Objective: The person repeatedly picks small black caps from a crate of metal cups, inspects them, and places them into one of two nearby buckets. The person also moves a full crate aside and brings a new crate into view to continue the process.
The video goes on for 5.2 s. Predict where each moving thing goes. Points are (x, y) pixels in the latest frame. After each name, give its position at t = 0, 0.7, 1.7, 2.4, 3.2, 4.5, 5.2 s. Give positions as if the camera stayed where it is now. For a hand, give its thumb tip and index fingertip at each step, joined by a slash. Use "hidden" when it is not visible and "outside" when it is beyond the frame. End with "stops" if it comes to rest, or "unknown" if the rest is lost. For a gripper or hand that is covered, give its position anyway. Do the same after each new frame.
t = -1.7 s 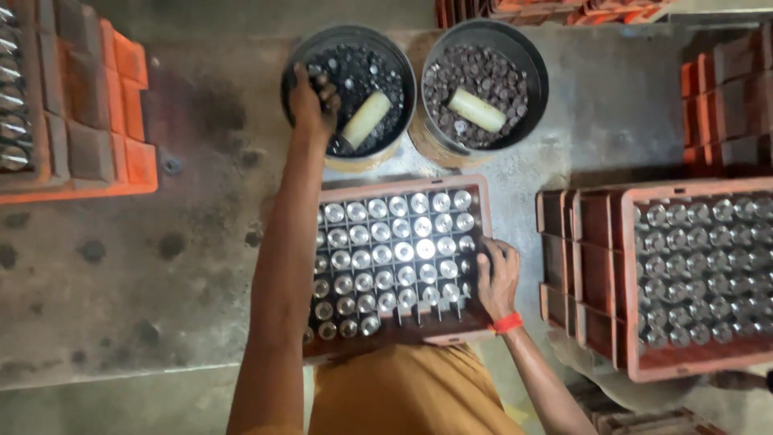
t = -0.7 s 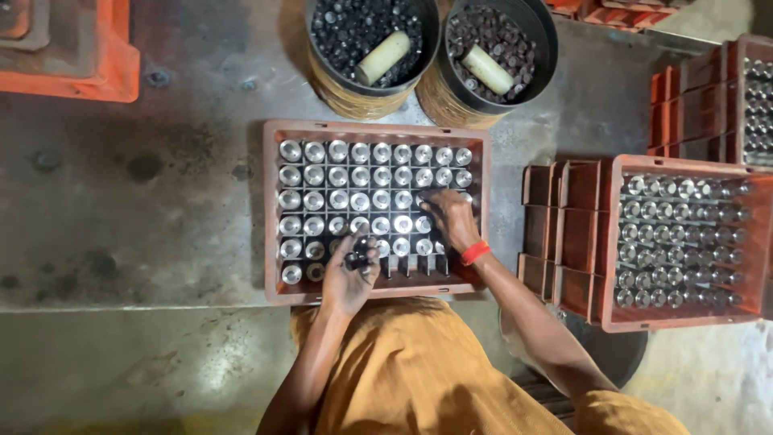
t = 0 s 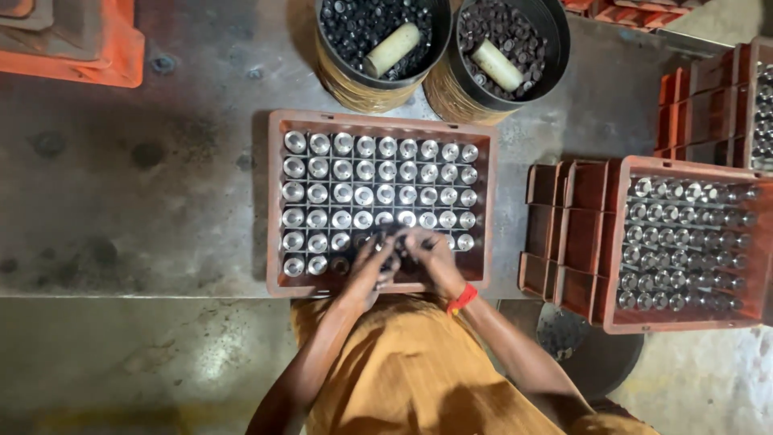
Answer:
handful of small black caps: (388, 257) (367, 257) (351, 250) (366, 251) (362, 259) (382, 263) (379, 264)
left hand: (387, 240)/(396, 230) (367, 235)/(380, 232) (337, 237)/(352, 230) (355, 238)/(367, 232) (356, 237)/(368, 222) (388, 248)/(393, 243) (384, 252)/(391, 242)
right hand: (408, 239)/(399, 239) (430, 186)/(425, 174) (430, 155)/(422, 147) (399, 246)/(398, 236) (434, 179)/(440, 164) (421, 232)/(418, 224) (424, 235)/(427, 215)

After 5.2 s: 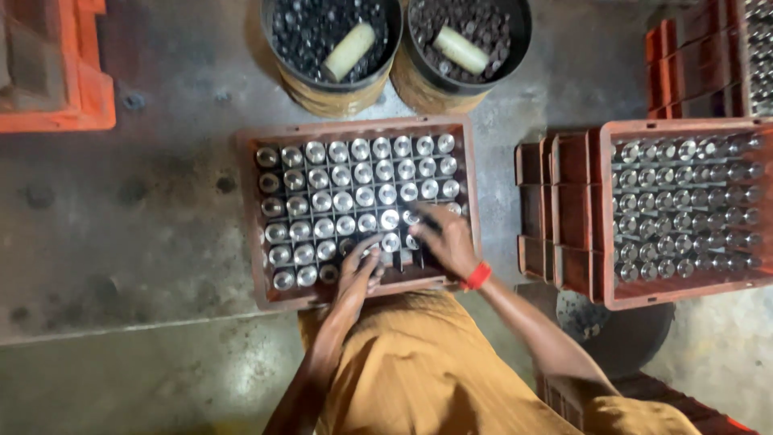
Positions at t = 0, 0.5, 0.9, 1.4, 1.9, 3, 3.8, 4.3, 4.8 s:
handful of small black caps: hidden hidden hidden hidden hidden hidden (289, 36) (323, 92) (385, 267)
left hand: (377, 253)/(384, 242) (371, 253)/(380, 252) (388, 254)/(392, 243) (374, 256)/(380, 254) (344, 183)/(344, 182) (323, 37)/(317, 32) outside/(298, 15) (309, 48)/(327, 61) (391, 248)/(399, 259)
right hand: (414, 231)/(415, 211) (439, 229)/(431, 211) (419, 246)/(421, 219) (446, 260)/(435, 239) (461, 235)/(465, 220) (455, 233)/(459, 219) (453, 229)/(457, 215) (457, 220)/(461, 206) (398, 260)/(392, 248)

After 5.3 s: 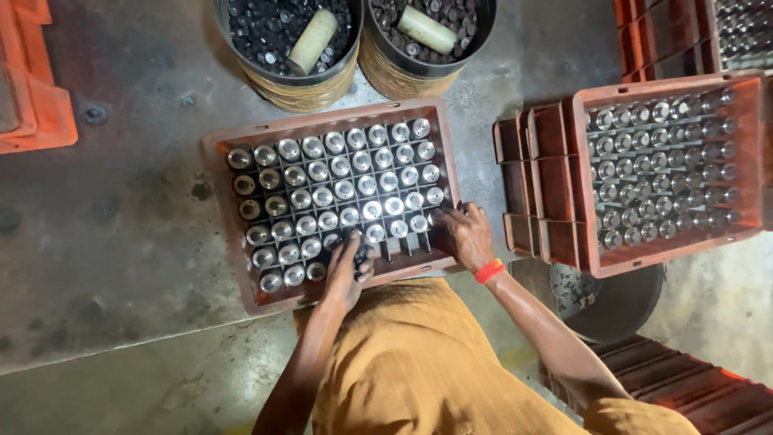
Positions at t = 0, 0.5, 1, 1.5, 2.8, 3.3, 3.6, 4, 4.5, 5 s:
handful of small black caps: (360, 257) (380, 252) (373, 242) (390, 247) (380, 241) (368, 241) (376, 245) (331, 269) (323, 266) hidden
left hand: (355, 236)/(364, 243) (379, 232)/(384, 212) (366, 224)/(379, 225) (387, 227)/(397, 213) (378, 218)/(386, 214) (360, 219)/(376, 212) (380, 236)/(383, 224) (326, 249)/(340, 249) (317, 246)/(328, 246) (353, 246)/(362, 242)
right hand: (451, 226)/(439, 211) (434, 231)/(438, 207) (449, 209)/(441, 193) (405, 238)/(400, 220) (412, 197)/(412, 189) (424, 159)/(425, 153) (389, 238)/(385, 225) (437, 136)/(427, 122) (421, 129)/(417, 128) (383, 225)/(362, 234)

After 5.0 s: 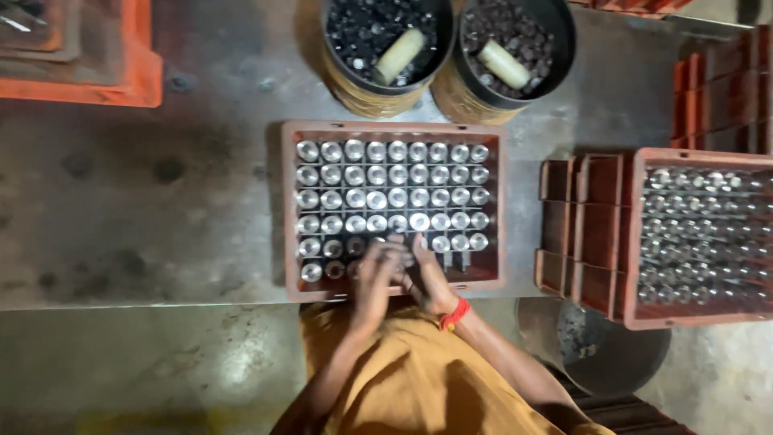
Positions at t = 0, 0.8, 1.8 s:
cream plastic cylinder: (399, 56) (404, 48) (499, 190)
left hand: (394, 255)/(402, 252) (327, 188)/(301, 193) (294, 188)/(258, 187)
right hand: (420, 240)/(397, 244) (424, 44)/(396, 2) (514, 178)/(511, 153)

